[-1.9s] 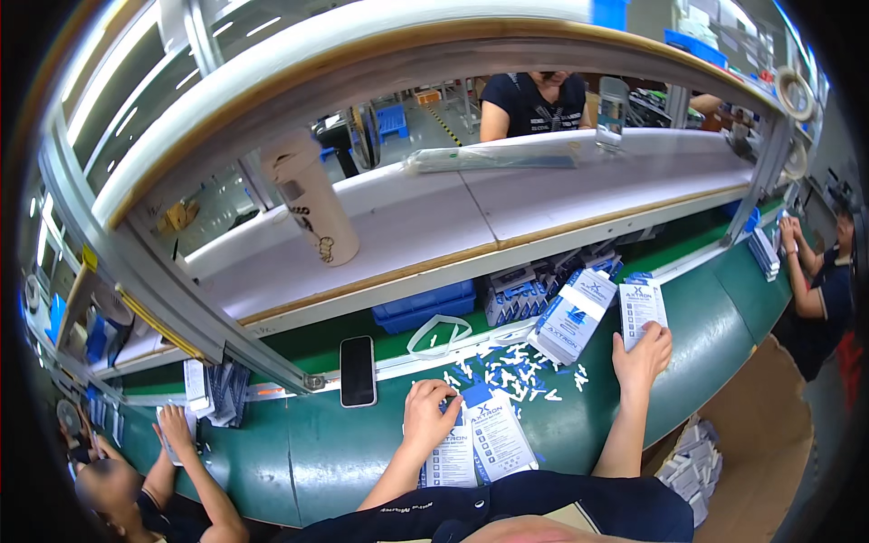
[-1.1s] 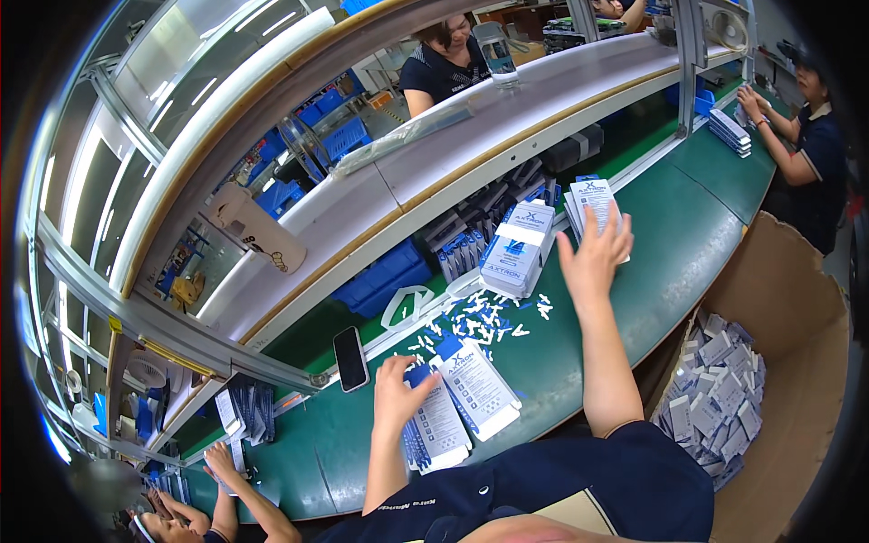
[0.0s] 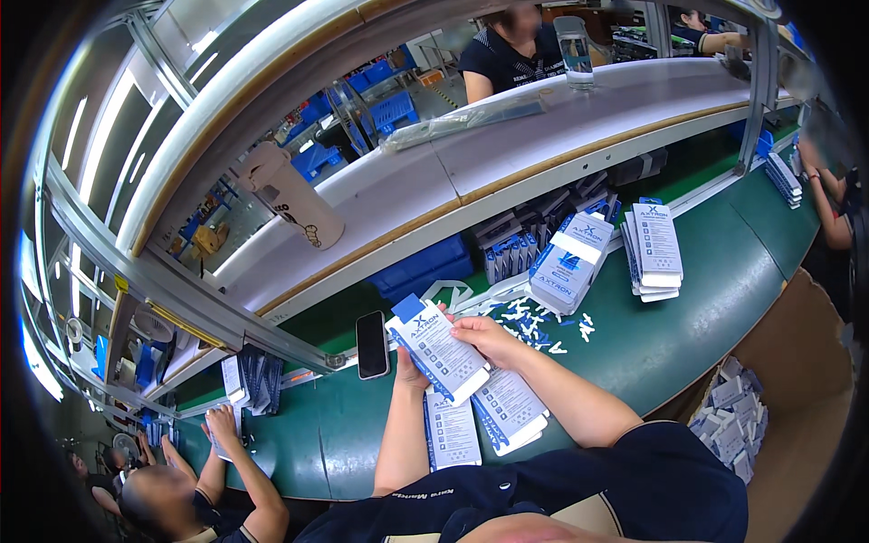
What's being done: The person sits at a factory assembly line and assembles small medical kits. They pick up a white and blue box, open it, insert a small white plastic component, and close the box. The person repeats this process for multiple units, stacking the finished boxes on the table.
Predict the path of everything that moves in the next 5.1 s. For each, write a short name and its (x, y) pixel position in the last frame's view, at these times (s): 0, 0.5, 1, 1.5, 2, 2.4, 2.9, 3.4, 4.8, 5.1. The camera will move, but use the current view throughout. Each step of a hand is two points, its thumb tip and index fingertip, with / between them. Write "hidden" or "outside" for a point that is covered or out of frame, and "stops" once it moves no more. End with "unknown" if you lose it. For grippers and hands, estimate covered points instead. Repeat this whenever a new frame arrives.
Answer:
white and blue flat Axtron box: (440, 352) (434, 358) (446, 329) (455, 323) (456, 337) (458, 329) (459, 323) (458, 338) (443, 338) (439, 340)
left hand: (397, 353)/(437, 310) (372, 358)/(433, 316) (414, 320)/(438, 314) (434, 325)/(451, 325) (422, 319)/(448, 319) (438, 321)/(459, 328) (444, 323)/(462, 335) (429, 319)/(454, 328) (414, 334)/(443, 322) (416, 331)/(455, 310)
right hand: (453, 332)/(445, 338) (454, 342)/(445, 352) (461, 325)/(460, 327) (458, 326)/(455, 328) (457, 338)/(456, 343) (463, 321)/(460, 333) (465, 314)/(462, 327) (458, 331)/(460, 337) (458, 334)/(466, 332) (461, 342)/(469, 340)

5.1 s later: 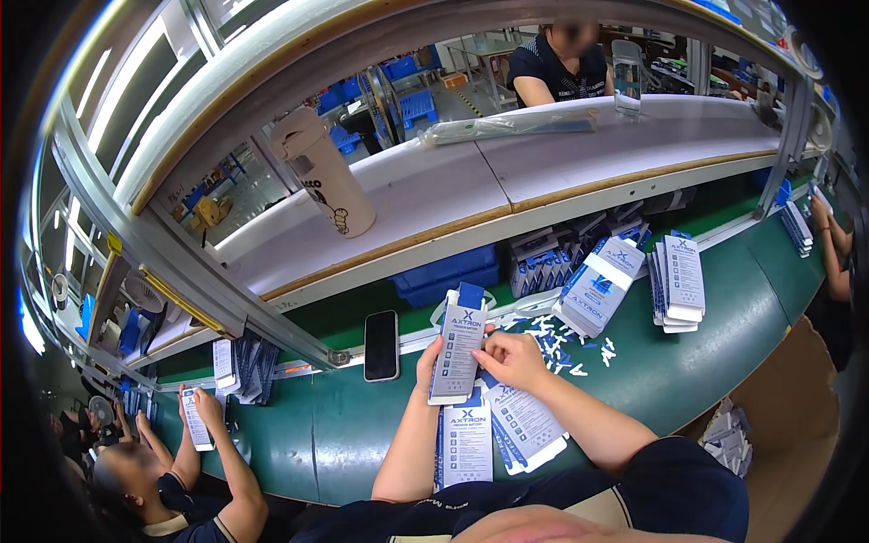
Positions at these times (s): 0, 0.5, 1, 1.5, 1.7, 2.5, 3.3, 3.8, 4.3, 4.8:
white and blue flat Axtron box: (458, 348) (457, 363) stops
left hand: (437, 335)/(477, 318) (455, 340)/(484, 345) (452, 352)/(475, 353) (451, 346)/(475, 351) (451, 346)/(475, 351) (449, 345)/(473, 348) (446, 343)/(471, 343) stops
right hand: (480, 352)/(489, 351) (500, 327)/(500, 317) (496, 329)/(494, 335) (495, 328)/(493, 331) (497, 326)/(493, 331) (492, 334)/(493, 328) (493, 334)/(494, 328) (495, 330)/(491, 316) stops

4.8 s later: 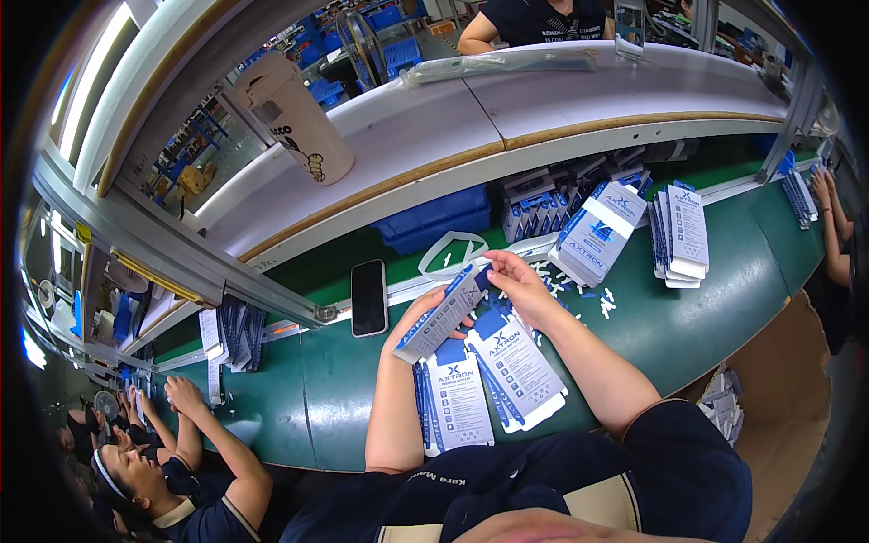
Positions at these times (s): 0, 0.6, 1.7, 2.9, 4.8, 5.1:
white and blue flat Axtron box: (441, 315) (443, 315) (439, 314) (444, 316) (429, 297) (471, 315)
left hand: (442, 291)/(464, 289) (443, 294)/(466, 287) (435, 289)/(465, 286) (444, 295)/(467, 288) (401, 289)/(434, 253) (459, 292)/(473, 287)
right hand: (489, 274)/(483, 259) (490, 280)/(486, 269) (491, 274)/(487, 263) (491, 292)/(485, 267) (497, 272)/(498, 270) (491, 276)/(495, 257)

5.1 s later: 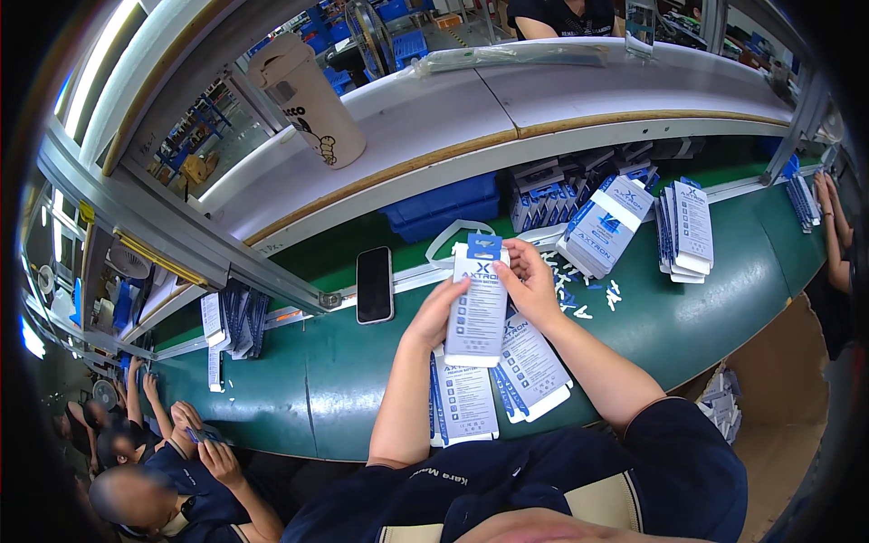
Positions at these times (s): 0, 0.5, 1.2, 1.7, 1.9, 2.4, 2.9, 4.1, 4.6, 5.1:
white and blue flat Axtron box: (478, 303) (481, 318) (483, 322) (480, 325) (481, 326) (482, 325) (483, 327) (487, 337) (483, 343) (484, 336)
left hand: (466, 279)/(479, 275) (470, 277)/(459, 257) (474, 282)/(469, 266) (474, 284)/(469, 267) (474, 285)/(471, 268) (473, 284)/(470, 265) (475, 285)/(474, 270) (475, 288)/(474, 288) (478, 291)/(479, 294) (471, 285)/(467, 294)
right hand: (498, 264)/(503, 246) (491, 274)/(496, 268) (493, 277)/(497, 263) (488, 285)/(485, 268) (488, 285)/(483, 268) (488, 283)/(484, 264) (490, 281)/(487, 273) (485, 288)/(488, 290) stops

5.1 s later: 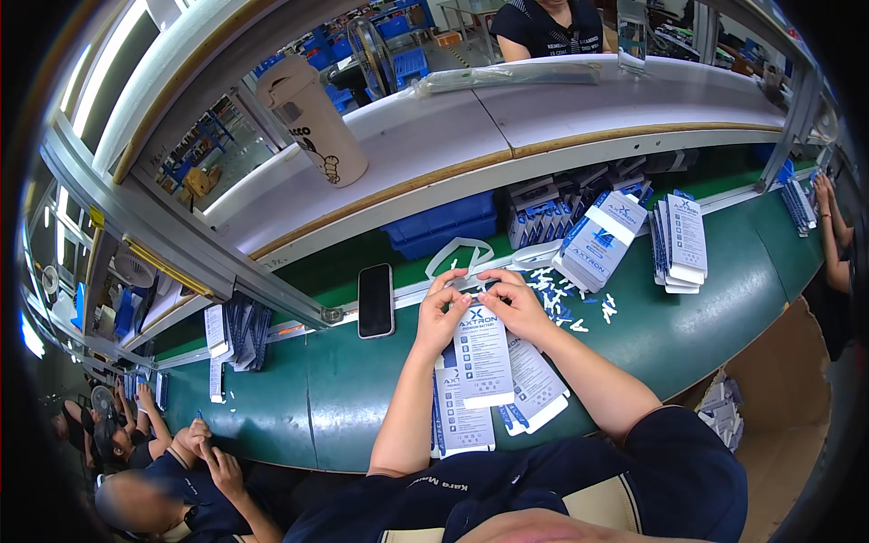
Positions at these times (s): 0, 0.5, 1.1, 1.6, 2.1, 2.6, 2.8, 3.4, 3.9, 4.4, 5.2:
white and blue flat Axtron box: (482, 350) (487, 354) (486, 356) (486, 357) (481, 351) (484, 353) (486, 352) (488, 349) (486, 351) (457, 312) (464, 300)
left hand: (469, 301)/(466, 310) (474, 304)/(468, 311) (473, 304)/(466, 313) (475, 305)/(473, 315) (469, 300)/(467, 307) (472, 303)/(468, 312) (475, 302)/(469, 311) (475, 299)/(467, 310) (472, 297)/(465, 308) (407, 279)/(417, 283) (432, 278)/(412, 258)
right hand: (480, 305)/(490, 311) (482, 304)/(487, 309) (478, 306)/(490, 312) (482, 303)/(484, 310) (478, 305)/(480, 305) (480, 305)/(491, 310) (480, 304)/(486, 306) (483, 300)/(485, 298) (482, 301)/(492, 304) (476, 305)/(476, 291) (481, 305)/(489, 260)

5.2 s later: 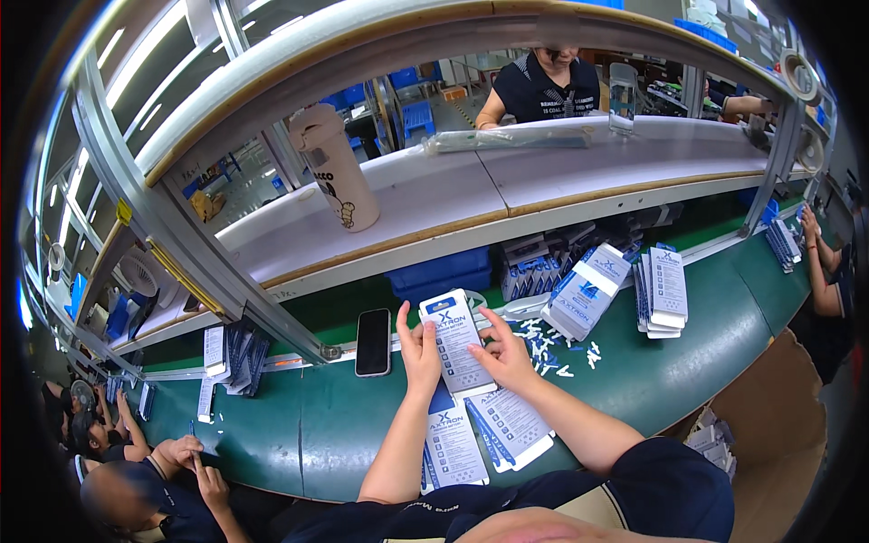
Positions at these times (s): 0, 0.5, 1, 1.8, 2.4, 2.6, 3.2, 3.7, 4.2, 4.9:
white and blue flat Axtron box: (458, 345) (471, 349) (488, 376) (485, 386) (486, 391) (487, 391) (487, 394) (486, 391) (486, 392) (444, 357)
left hand: (430, 323)/(412, 304) (445, 322)/(442, 308) (472, 335)/(473, 341) (458, 337)/(462, 341) (462, 351)/(463, 352) (465, 347)/(463, 354) (487, 349)/(475, 357) (476, 342)/(472, 345) (475, 345)/(464, 357) (395, 333)/(403, 343)
right hand: (473, 350)/(483, 309) (485, 348)/(487, 300) (497, 326)/(499, 335) (493, 334)/(491, 340) (497, 343)/(498, 343) (497, 341)/(499, 342) (492, 337)/(501, 352) (490, 343)/(490, 344) (480, 352)/(488, 351) (474, 362)/(475, 340)

